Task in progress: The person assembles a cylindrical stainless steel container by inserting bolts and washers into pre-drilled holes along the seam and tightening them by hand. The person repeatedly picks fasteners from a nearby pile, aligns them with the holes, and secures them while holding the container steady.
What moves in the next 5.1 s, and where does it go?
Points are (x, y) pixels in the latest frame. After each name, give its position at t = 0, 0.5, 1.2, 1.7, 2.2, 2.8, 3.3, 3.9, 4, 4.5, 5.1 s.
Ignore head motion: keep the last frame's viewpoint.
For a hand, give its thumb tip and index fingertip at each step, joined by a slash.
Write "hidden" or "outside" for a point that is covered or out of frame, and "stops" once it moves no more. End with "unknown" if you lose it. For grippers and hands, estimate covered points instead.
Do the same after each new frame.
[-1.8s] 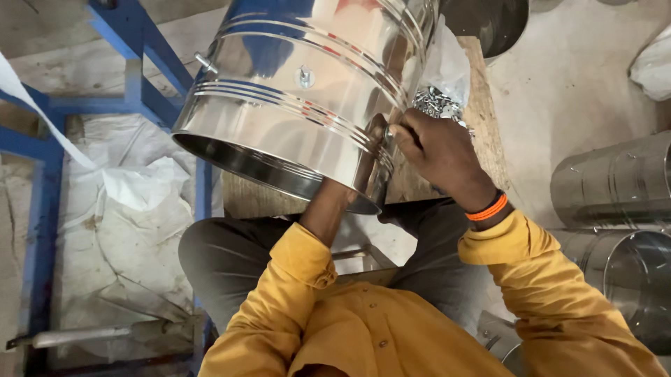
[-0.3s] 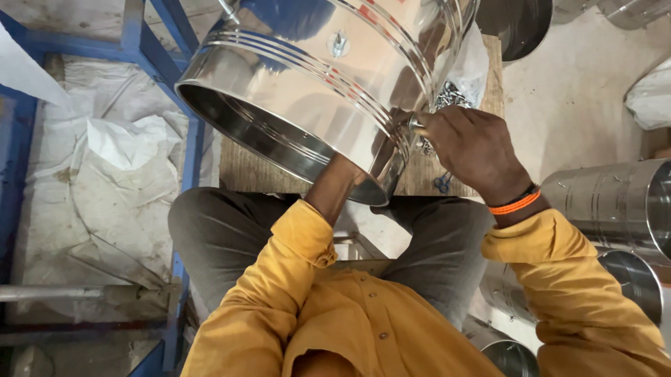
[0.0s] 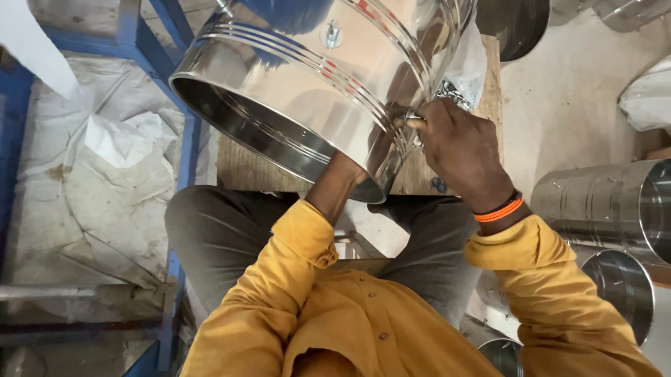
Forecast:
stainless steel cylinder shell: (320, 71) (332, 66) (321, 76) (392, 59) (397, 43) (377, 52) (347, 49) (332, 62) (326, 64) (336, 66) (331, 53)
blue-handled scissors: (439, 184) (439, 184) (439, 184) (439, 184) (439, 184) (463, 160) (477, 163) (425, 132) (428, 130) (424, 115) (460, 120)
steel bolt: (412, 116) (410, 125) (415, 69) (420, 23) stops
left hand: (401, 126)/(408, 116) (387, 121)/(395, 114) (363, 159)/(359, 151) (373, 149)/(362, 130) (356, 147)/(345, 120) (324, 173)/(325, 150) (304, 85)/(286, 64) (303, 116)/(302, 110) (305, 118)/(304, 124) (330, 138)/(333, 116) (335, 126)/(333, 108)
right hand: (421, 123)/(427, 116) (409, 111)/(421, 109) (433, 204)/(429, 205) (392, 193)/(405, 152) (389, 178)/(385, 158) (458, 170)/(481, 164) (474, 160)/(475, 155) (443, 164)/(432, 131) (443, 158)/(427, 131) (427, 150)/(437, 147) (430, 120)/(421, 127)

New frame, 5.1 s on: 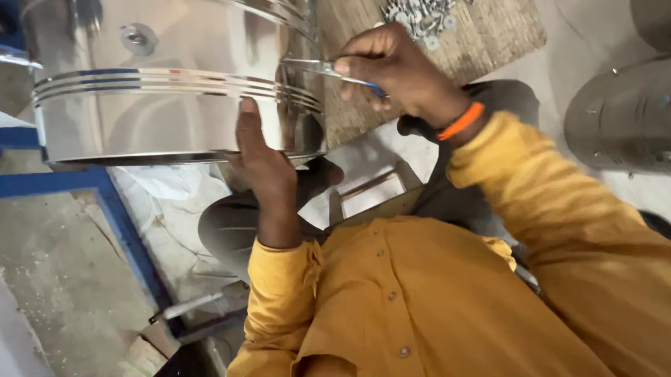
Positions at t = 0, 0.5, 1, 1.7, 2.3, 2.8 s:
stainless steel cylinder shell: (176, 73) (165, 79) (191, 84) (208, 109) stops
blue-handled scissors: (333, 70) (468, 3) (493, 34) stops
left hand: (261, 122)/(249, 105) (259, 130)/(256, 118) (287, 137)/(282, 131) (357, 197)/(352, 190) (388, 214)/(383, 196) (377, 228)/(372, 203)
right hand: (336, 64)/(334, 76) (505, 29)/(482, 12) (470, 60)/(492, 18) (469, 37)/(468, 29) (459, 45)/(459, 34) (461, 39)/(459, 26)

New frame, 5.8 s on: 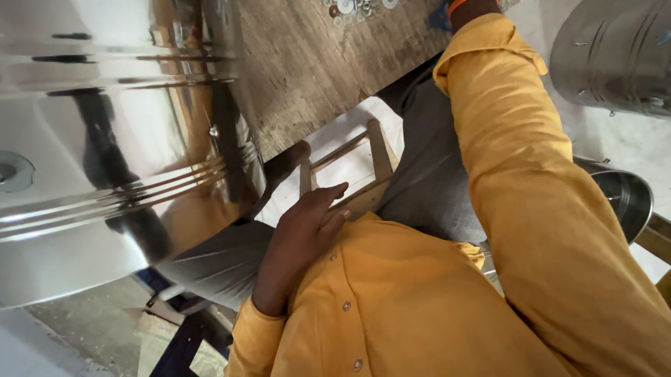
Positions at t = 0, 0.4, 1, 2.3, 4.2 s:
steel bolt: hidden hidden (340, 153) (357, 80) (396, 58)
flat metal washer: hidden hidden (329, 163) (346, 82) (383, 62)
left hand: (345, 214)/(342, 187) (343, 214)/(342, 185) (331, 166)/(326, 163) (342, 87)/(338, 88) outside

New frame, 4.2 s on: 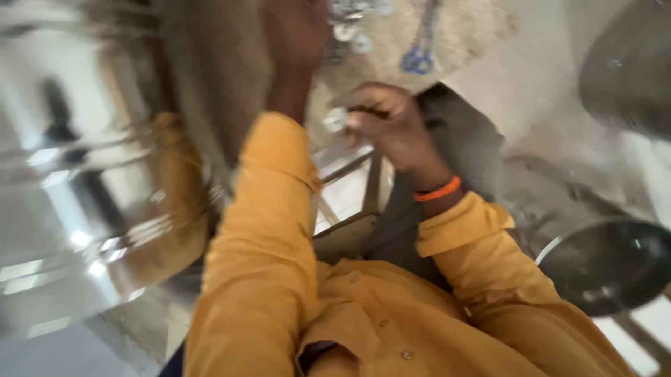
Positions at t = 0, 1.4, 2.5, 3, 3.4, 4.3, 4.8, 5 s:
stainless steel cylinder shell: (100, 157) (31, 138) (9, 118) outside outside outside outside (2, 101)
steel bolt: (350, 115) (158, 178) (113, 201) (120, 194) (127, 188) (135, 189) (142, 170) (137, 182)
flat metal washer: (335, 119) (136, 180) (104, 201) (111, 194) (116, 190) hidden hidden hidden
left hand: outside (150, 217)/(146, 213) (191, 124)/(198, 118) (174, 131)/(180, 131) (158, 147)/(165, 139) (161, 149)/(159, 134) (157, 144)/(161, 140) (158, 125)/(163, 127)
right hand: (348, 115)/(340, 106) (174, 180)/(171, 173) (126, 204)/(103, 195) (128, 199)/(109, 187) (133, 199)/(122, 185) (143, 198)/(139, 182) (163, 179)/(147, 159) (153, 188)/(140, 167)

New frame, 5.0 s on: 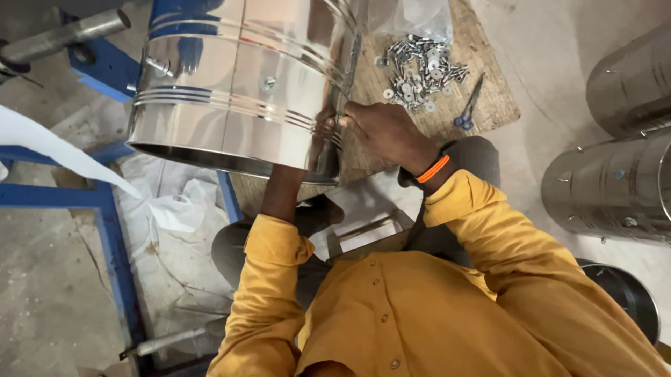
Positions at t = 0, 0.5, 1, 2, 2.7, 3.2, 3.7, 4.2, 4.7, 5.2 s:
stainless steel cylinder shell: (246, 75) (245, 75) (249, 61) (266, 36) (259, 38) (252, 47) (246, 77) (247, 56) (245, 46) (240, 57)
steel bolt: (340, 120) (345, 114) (342, 114) (359, 111) (337, 124) (331, 134) (330, 145) (332, 137) (343, 119) (346, 123)
left hand: (323, 114)/(325, 116) (320, 128)/(326, 109) (325, 123)/(325, 111) (304, 111)/(306, 104) (304, 117)/(315, 110) (320, 126)/(328, 117) (317, 127)/(325, 117) (317, 133)/(325, 122) (317, 126)/(325, 116) (311, 113)/(319, 113)
right hand: (351, 124)/(348, 111) (361, 126)/(351, 111) (359, 125)/(348, 110) (354, 127)/(343, 104) (359, 133)/(344, 112) (341, 141)/(344, 127) (352, 146)/(348, 134) (337, 145)/(345, 135) (345, 128)/(345, 121) (348, 127)/(344, 114)

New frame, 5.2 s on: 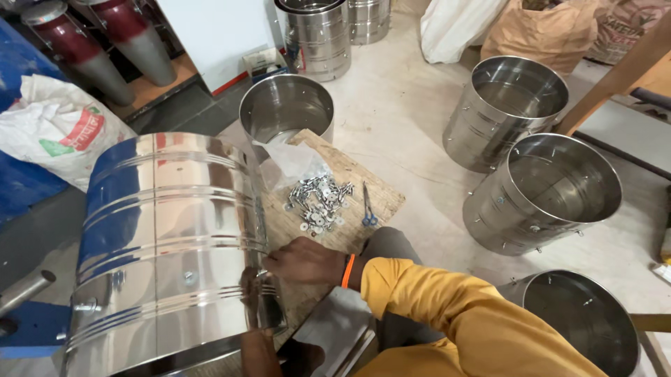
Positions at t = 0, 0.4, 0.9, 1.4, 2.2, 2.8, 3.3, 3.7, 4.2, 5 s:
stainless steel cylinder shell: (173, 257) (175, 261) (174, 257) (179, 260) (172, 240) (186, 256) (160, 272) (166, 274) (163, 289) (163, 289)
steel bolt: (264, 273) (263, 271) (259, 271) (265, 276) (155, 295) stops
left hand: (252, 271)/(259, 267) (246, 272)/(258, 266) (253, 275)/(254, 263) (249, 273)/(259, 261) (277, 342)/(267, 332) (278, 314)/(266, 307) (184, 329)/(174, 324) (195, 330)/(170, 319) outside outside
right hand: (278, 271)/(271, 262) (266, 273)/(275, 269) (263, 271)/(275, 272) (281, 273)/(278, 267) (301, 263)/(301, 260) (339, 295)/(340, 301) (341, 297)/(344, 303) (341, 302)/(344, 306) (359, 214)/(357, 214) (352, 196)/(354, 192)

